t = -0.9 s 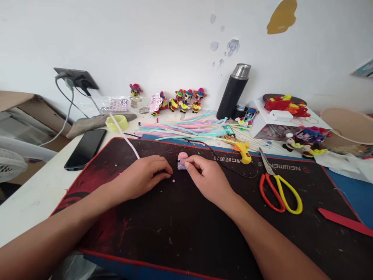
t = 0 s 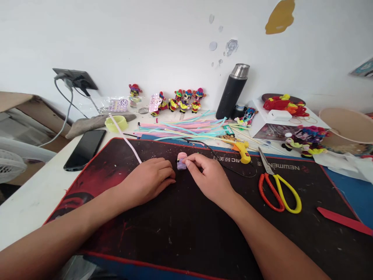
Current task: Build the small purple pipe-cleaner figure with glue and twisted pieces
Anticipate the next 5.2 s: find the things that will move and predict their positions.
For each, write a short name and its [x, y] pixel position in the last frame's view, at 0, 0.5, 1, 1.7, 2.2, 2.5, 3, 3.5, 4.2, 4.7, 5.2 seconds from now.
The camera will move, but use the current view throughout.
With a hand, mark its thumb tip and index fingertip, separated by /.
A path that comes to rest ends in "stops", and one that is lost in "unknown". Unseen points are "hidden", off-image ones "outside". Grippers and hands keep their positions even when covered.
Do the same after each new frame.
small red rectangular tube: hidden hidden hidden hidden hidden hidden hidden hidden [139, 181] [149, 174] [150, 175]
left hand: [174, 178]/[173, 180] [174, 178]/[173, 181] [173, 176]/[177, 175] [174, 176]/[177, 177] [174, 174]/[176, 179] [174, 174]/[176, 179] [174, 174]/[175, 179] [174, 175]/[175, 178] [150, 154]/[149, 155] [146, 178]/[148, 181] [151, 176]/[151, 177]

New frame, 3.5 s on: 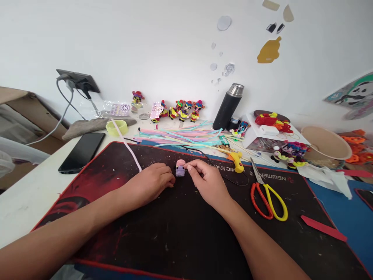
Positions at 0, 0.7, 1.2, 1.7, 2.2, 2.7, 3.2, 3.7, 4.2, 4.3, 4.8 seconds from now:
yellow hot glue gun: [235, 158] [235, 158] [235, 158] [235, 158] [235, 158] [235, 158] [235, 158] [234, 159] [233, 158] [233, 158] [247, 160]
small red rectangular tube: hidden [138, 187] [147, 180] [149, 181] [180, 172] [181, 169] [159, 185] [157, 196] stops
left hand: [172, 181]/[173, 185] [152, 161]/[150, 161] [144, 184]/[146, 187] [150, 182]/[150, 183] [176, 183]/[179, 182] [176, 173]/[178, 173] [152, 187]/[153, 189] [157, 180]/[157, 187] [201, 151]/[203, 152] [196, 151]/[197, 153] [197, 147]/[195, 147]
right hand: [188, 166]/[184, 170] [190, 164]/[185, 168] [191, 164]/[184, 165] [190, 165]/[185, 168] [184, 167]/[179, 167] [191, 160]/[187, 168] [209, 149]/[203, 157] [241, 159]/[243, 164] [233, 160]/[238, 165] [234, 161]/[238, 165] [253, 163]/[254, 170]

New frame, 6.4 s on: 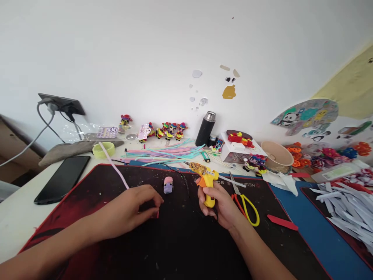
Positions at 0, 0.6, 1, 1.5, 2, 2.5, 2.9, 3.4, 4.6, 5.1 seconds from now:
yellow hot glue gun: [207, 180] [200, 175] [197, 178] [198, 189] [194, 191] stops
left hand: [156, 207]/[159, 208] [161, 190]/[164, 193] [162, 191]/[165, 193] [162, 193]/[166, 193] [163, 194]/[166, 195] stops
right hand: [202, 187]/[199, 186] [198, 178]/[191, 182] [195, 181]/[190, 192] [192, 192]/[197, 215] [188, 195]/[197, 217] [187, 195]/[190, 211] [187, 194]/[196, 215] stops

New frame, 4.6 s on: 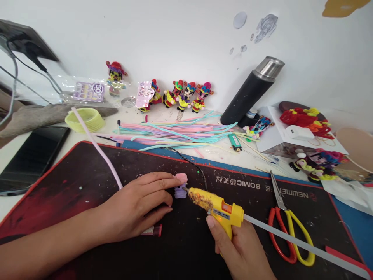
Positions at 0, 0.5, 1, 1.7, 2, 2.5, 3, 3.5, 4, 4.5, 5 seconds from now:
right hand: [208, 215]/[220, 251] [209, 214]/[221, 250] [209, 215]/[211, 239] [209, 214]/[212, 240] [209, 214]/[212, 241] [208, 215]/[218, 249] [208, 215]/[219, 250] [209, 214]/[218, 246] [209, 215]/[217, 246] [210, 214]/[221, 247] [213, 213]/[214, 236]

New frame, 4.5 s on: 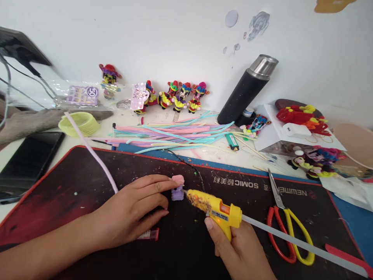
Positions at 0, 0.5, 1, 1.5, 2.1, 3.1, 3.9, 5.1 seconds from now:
small purple and pink pipe-cleaner figure: [178, 188] [177, 188] [177, 189] [178, 188] [178, 188] [178, 189] [177, 192] [182, 197]
yellow hot glue gun: [217, 210] [221, 212] [218, 212] [218, 212] [217, 212] [219, 213] [246, 223] [257, 217]
left hand: [164, 208]/[167, 211] [164, 207]/[167, 211] [163, 208]/[167, 211] [163, 208]/[167, 211] [164, 207]/[167, 210] [164, 208]/[166, 211] [163, 207]/[167, 213] [174, 201]/[177, 205]
right hand: [207, 216]/[219, 249] [210, 215]/[212, 238] [207, 215]/[216, 245] [206, 215]/[216, 246] [206, 215]/[216, 247] [207, 214]/[216, 244] [222, 211]/[227, 247] [229, 201]/[228, 222]

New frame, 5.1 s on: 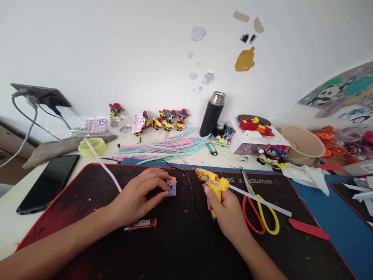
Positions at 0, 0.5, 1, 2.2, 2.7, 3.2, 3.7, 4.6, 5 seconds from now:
yellow hot glue gun: [214, 185] [220, 183] [202, 193] stops
left hand: [166, 190]/[168, 193] [166, 193]/[168, 196] [165, 200]/[168, 201] [169, 223]/[173, 217] [167, 216]/[173, 215] [169, 214]/[175, 214] [169, 216]/[174, 214] [171, 195]/[176, 179] [171, 195]/[176, 180]
right hand: [205, 186]/[209, 205] [214, 187]/[218, 184] [218, 194]/[217, 199] [167, 222]/[175, 224] [170, 214]/[176, 217] [170, 212]/[173, 216] [169, 213]/[173, 216] [182, 192]/[181, 195] [180, 195]/[178, 197]

